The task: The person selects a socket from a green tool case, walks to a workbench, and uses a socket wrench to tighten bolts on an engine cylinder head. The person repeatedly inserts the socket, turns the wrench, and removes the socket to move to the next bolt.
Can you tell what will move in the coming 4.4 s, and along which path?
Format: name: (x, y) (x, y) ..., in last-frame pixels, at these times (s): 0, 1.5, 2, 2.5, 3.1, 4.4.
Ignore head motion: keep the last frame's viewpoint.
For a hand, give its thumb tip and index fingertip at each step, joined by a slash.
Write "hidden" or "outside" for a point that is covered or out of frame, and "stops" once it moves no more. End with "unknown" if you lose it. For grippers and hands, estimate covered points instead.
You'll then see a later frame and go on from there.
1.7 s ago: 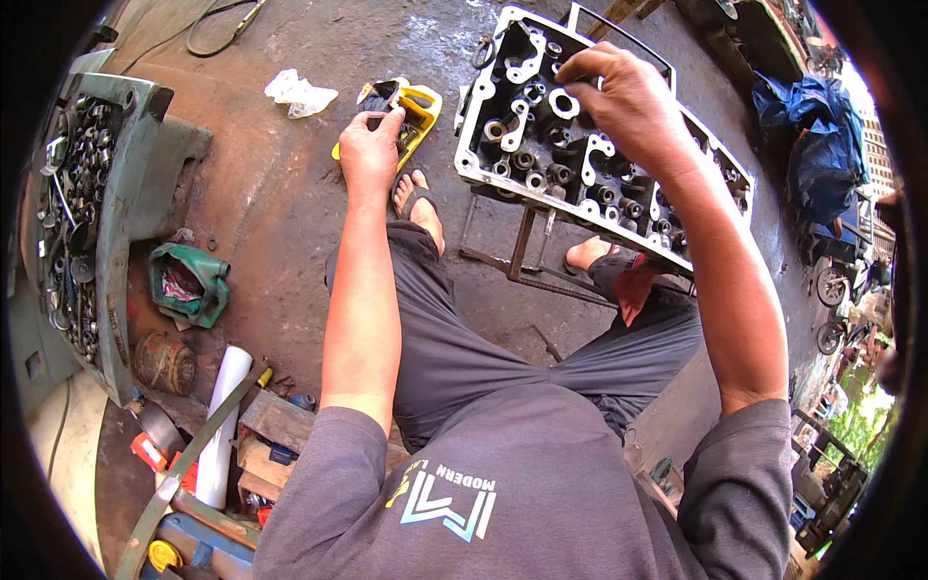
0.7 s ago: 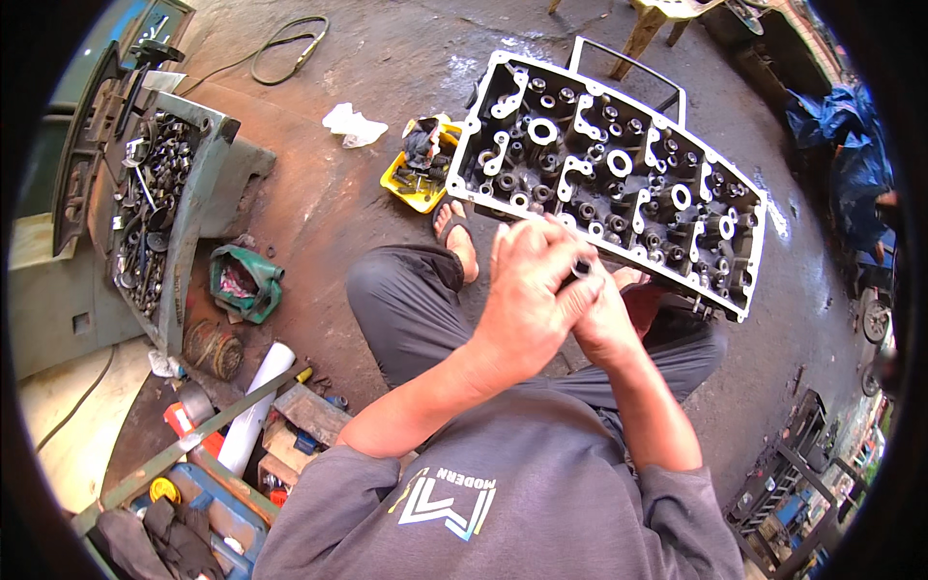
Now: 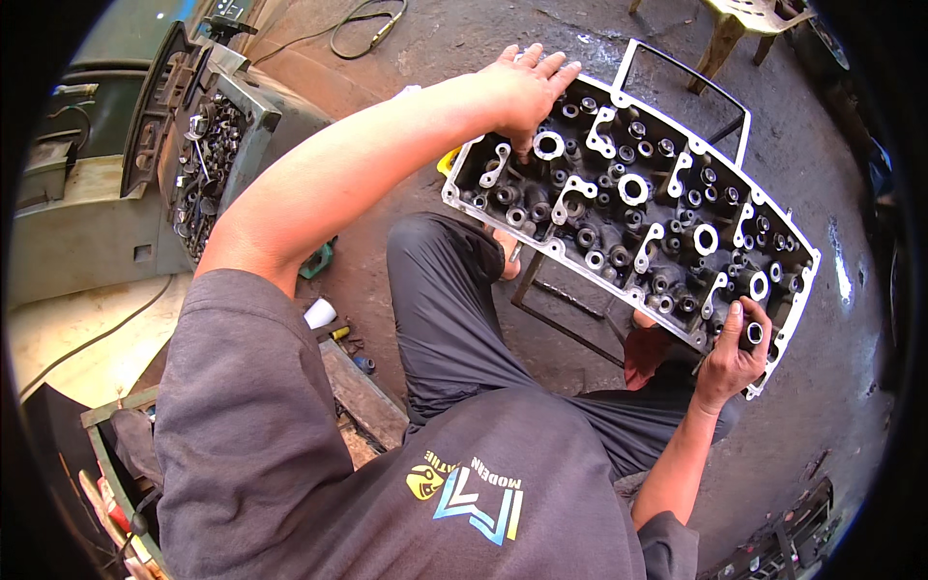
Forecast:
black cylindrical socket: (751, 335) (460, 295) (467, 160) (481, 161) (482, 167) (759, 322)
left hand: (513, 153)/(577, 64) (446, 246)/(470, 248) (480, 155)/(479, 157) (495, 158)/(498, 163) (496, 161)/(503, 168) (526, 148)/(477, 47)
right hand: (739, 308)/(742, 301) (506, 264)/(520, 231) (561, 159)/(631, 104) (561, 161)/(632, 107) (556, 162)/(631, 111) (747, 296)/(754, 287)

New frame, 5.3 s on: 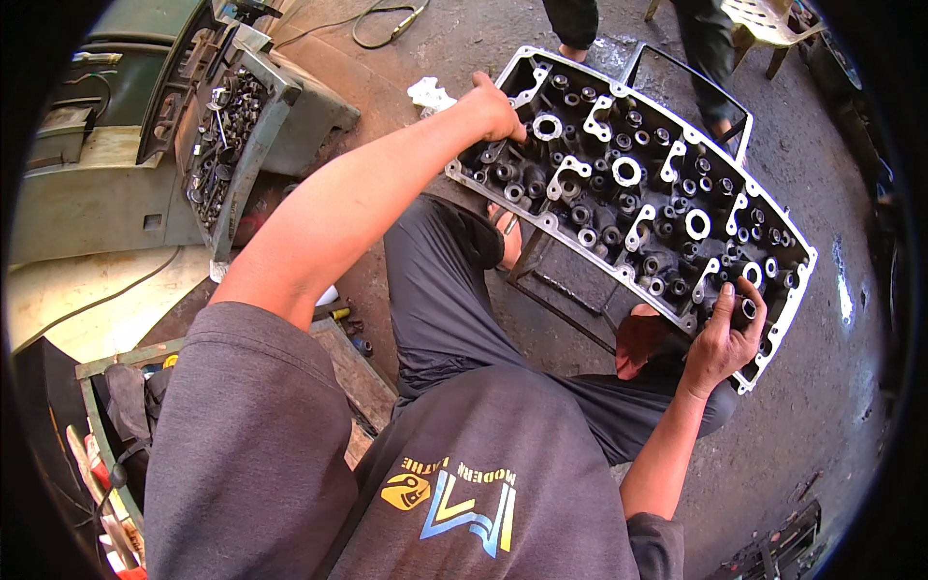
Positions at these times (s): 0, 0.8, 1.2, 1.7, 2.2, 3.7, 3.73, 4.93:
black cylindrical socket: (744, 310) (749, 307) (741, 302) (733, 300) (733, 301) (477, 247) (475, 246) (419, 114)
left hand: (525, 144)/(482, 103) (526, 136)/(470, 73) (572, 118)/(544, 36) unknown
right hand: (732, 287)/(739, 281) (733, 285)/(740, 278) (730, 280)/(739, 276) (721, 282)/(731, 277) (720, 283)/(731, 276) (499, 272)/(496, 242) (524, 243)/(520, 216) (594, 145)/(592, 142)

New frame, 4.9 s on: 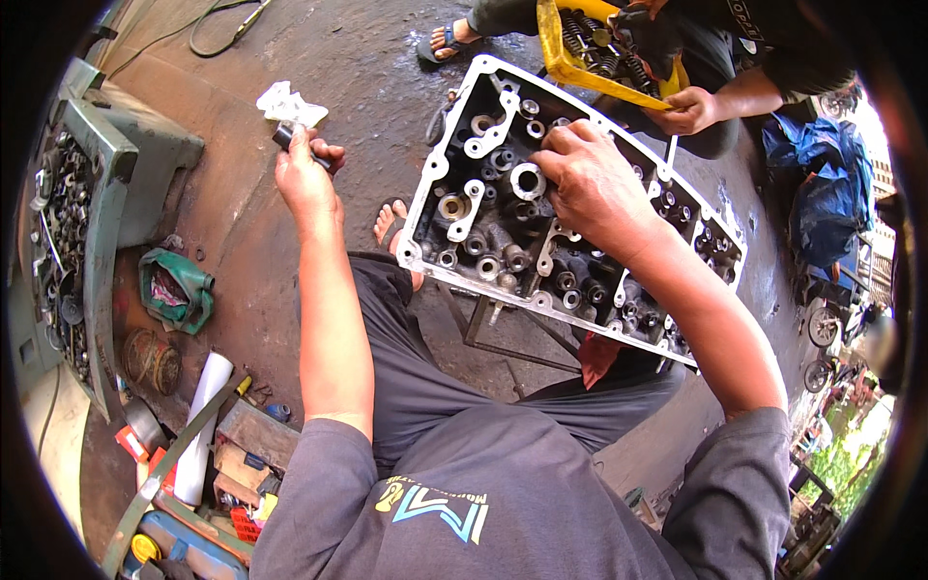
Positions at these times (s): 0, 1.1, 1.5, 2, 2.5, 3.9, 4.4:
black cylindrical socket: (299, 146) (307, 142) (317, 146) (322, 144) (314, 150) (618, 351) (715, 312)
left hand: (294, 129)/(311, 132) (306, 125)/(323, 132) (312, 128)/(329, 133) (318, 124)/(334, 132) (312, 130)/(327, 136) (604, 366)/(611, 309) (495, 154)/(495, 44)
right hand: (554, 181)/(550, 176) (555, 177)/(553, 173) (556, 183)/(550, 162) (547, 166)/(603, 94) (545, 167)/(599, 100) (642, 305)/(616, 288) (708, 296)/(708, 285)

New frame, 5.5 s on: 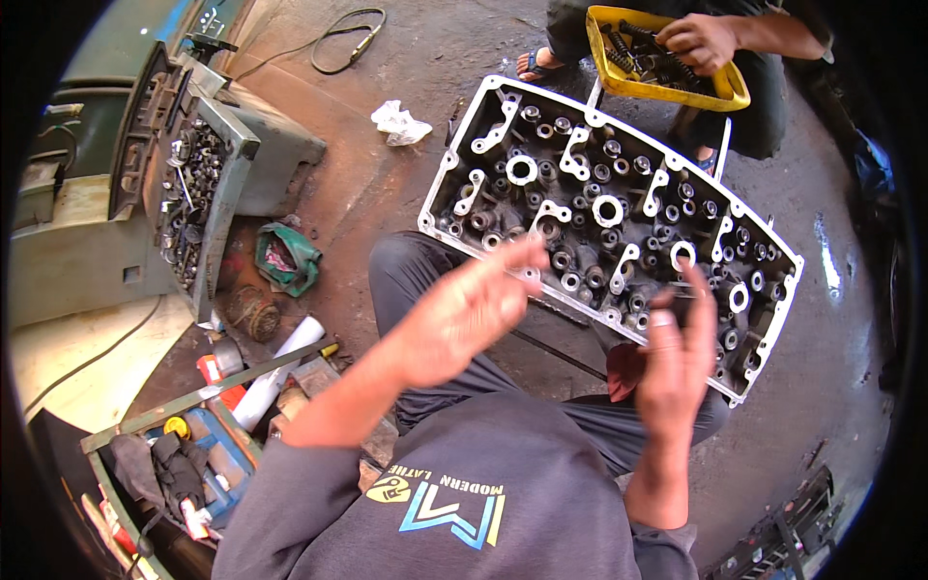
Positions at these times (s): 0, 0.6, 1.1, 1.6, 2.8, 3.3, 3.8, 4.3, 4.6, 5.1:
black cylindrical socket: (682, 303) (395, 149) (403, 147) (403, 146) (740, 357) (722, 340) (735, 334) (440, 323) (412, 244) (435, 213)
left hand: (518, 280)/(532, 228) (406, 139)/(413, 150) (415, 139)/(424, 148) (413, 139)/(422, 150) (518, 155)/(540, 80) (511, 158)/(531, 83) (526, 131)/(537, 66) (449, 312)/(472, 307) (431, 242)/(435, 246) (450, 211)/(455, 214)
right hand: (661, 315)/(679, 265) (556, 140)/(577, 127) (542, 160)/(560, 155) (556, 154)/(572, 145) (730, 341)/(735, 325) (715, 331)/(719, 320) (724, 322)/(728, 313) (469, 339)/(472, 314) (551, 203)/(575, 182) (568, 196)/(588, 189)

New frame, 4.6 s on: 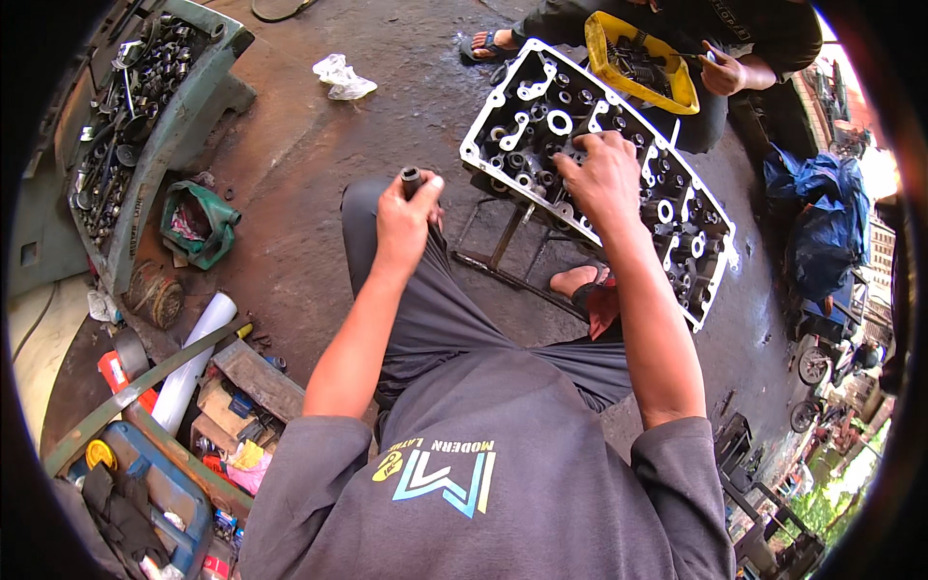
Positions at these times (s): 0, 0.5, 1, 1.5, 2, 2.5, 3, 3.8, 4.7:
black cylindrical socket: (412, 183) (430, 156) (471, 139) (457, 147) (428, 158) (436, 160) (442, 167) (440, 177) (362, 459)
left hand: (437, 182)/(437, 186) (451, 154)/(452, 159) (484, 149)/(478, 143) (469, 154)/(469, 154) (448, 157)/(451, 163) (456, 163)/(452, 168) (457, 172)/(454, 176) (433, 147)/(457, 172) (357, 452)/(362, 454)
right hand: (565, 158)/(583, 144) (567, 155)/(579, 153) (617, 130)/(622, 126) (605, 150)/(611, 150) (599, 158)/(607, 151) (560, 158)/(579, 161) (570, 158)/(572, 156) (596, 190)/(597, 180) (536, 131)/(524, 98)

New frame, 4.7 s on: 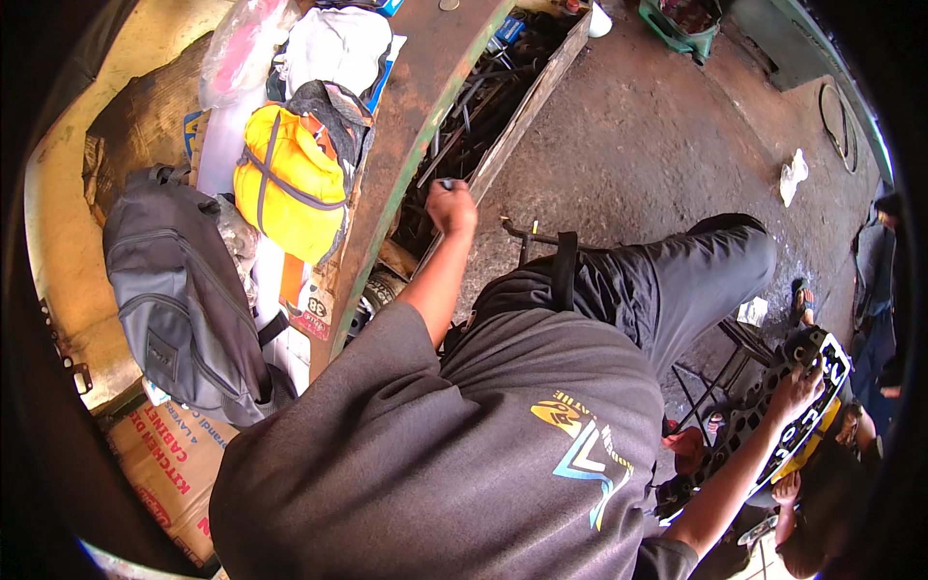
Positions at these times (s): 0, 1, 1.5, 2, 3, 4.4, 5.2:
left hand: (459, 179)/(452, 185) (418, 228)/(405, 226) (453, 191)/(446, 178) (459, 180)/(459, 173) (471, 163)/(469, 148) (454, 153)/(433, 158) (554, 144)/(548, 125)
right hand: (804, 361)/(822, 352) (803, 373)/(820, 366) (803, 371)/(821, 362) (803, 370)/(820, 361) (800, 378)/(819, 366) (792, 374)/(810, 362) (704, 369)/(741, 335)

